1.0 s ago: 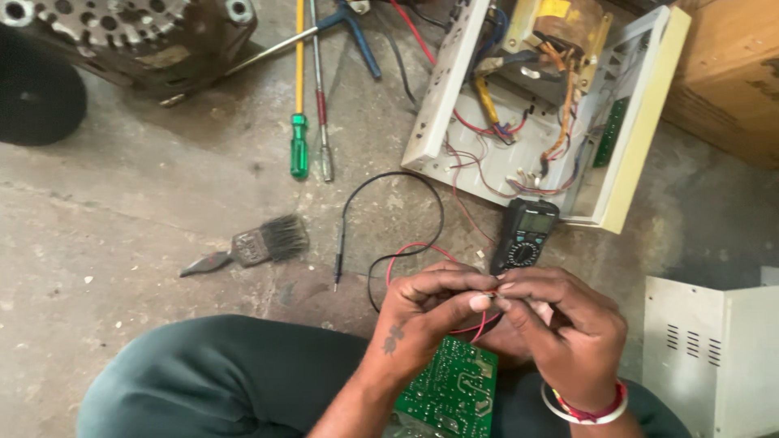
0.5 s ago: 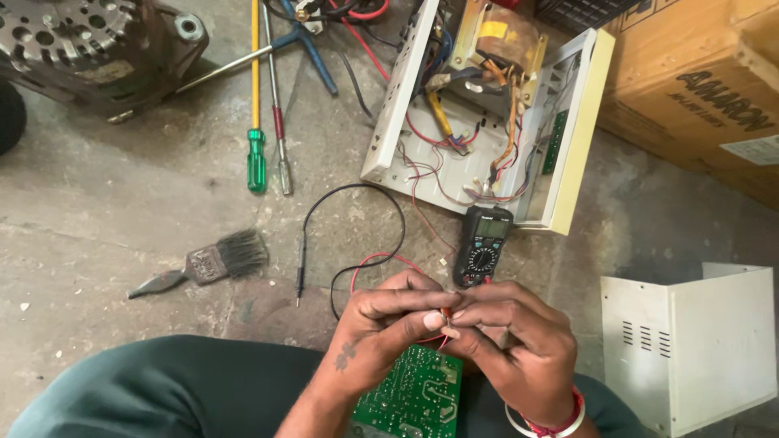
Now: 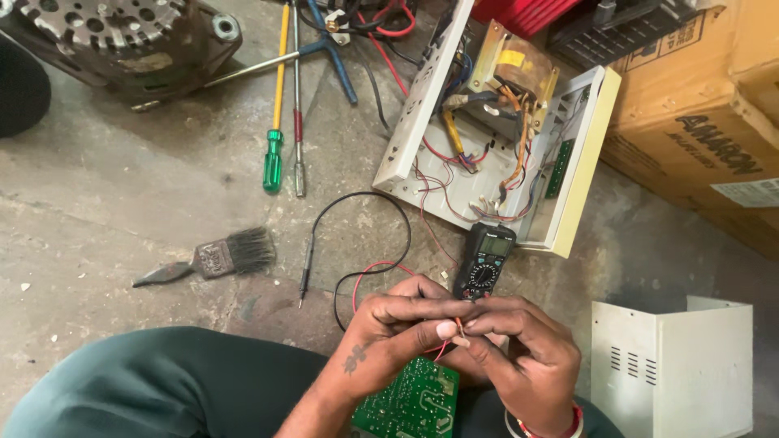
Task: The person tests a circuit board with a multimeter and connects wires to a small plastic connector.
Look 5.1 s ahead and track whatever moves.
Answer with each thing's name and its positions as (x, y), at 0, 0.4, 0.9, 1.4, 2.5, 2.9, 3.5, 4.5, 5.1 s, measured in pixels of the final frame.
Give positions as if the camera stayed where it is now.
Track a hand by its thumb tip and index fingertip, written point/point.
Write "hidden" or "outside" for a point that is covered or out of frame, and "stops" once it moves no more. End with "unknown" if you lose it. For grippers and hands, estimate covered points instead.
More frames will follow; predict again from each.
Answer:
small orange plastic connector: (459, 326) (460, 326) (464, 329) (471, 318) (467, 311) (467, 309) (463, 297) hidden (484, 297)
left hand: (450, 332)/(468, 309) (452, 335)/(473, 310) (454, 337)/(476, 314) (458, 328)/(477, 303) (448, 315)/(457, 315) (449, 315)/(456, 302) (444, 302)/(451, 292) (426, 281)/(431, 274) (449, 315)/(448, 286)
right hand: (460, 334)/(477, 324) (460, 337)/(477, 325) (463, 340)/(481, 326) (475, 333)/(488, 310) (479, 314)/(470, 286) (476, 313)/(465, 286) (463, 306)/(467, 280) (585, 234)/(593, 233) (503, 301)/(495, 282)

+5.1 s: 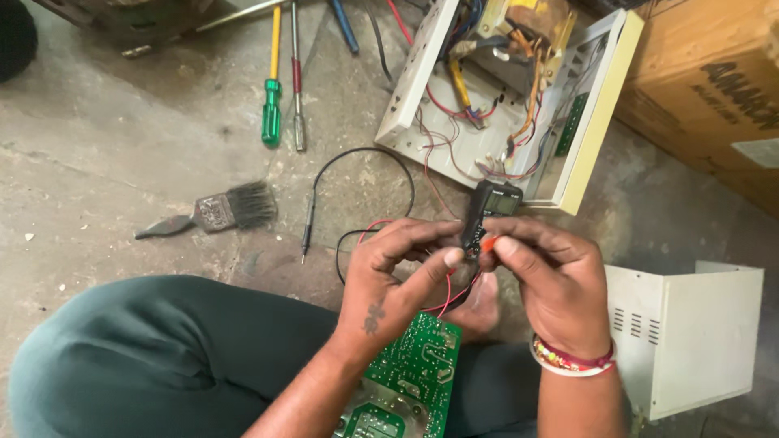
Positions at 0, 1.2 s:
small orange plastic connector: (488, 243) (458, 247)
right hand: (508, 247)/(499, 229) (472, 256)/(474, 237)

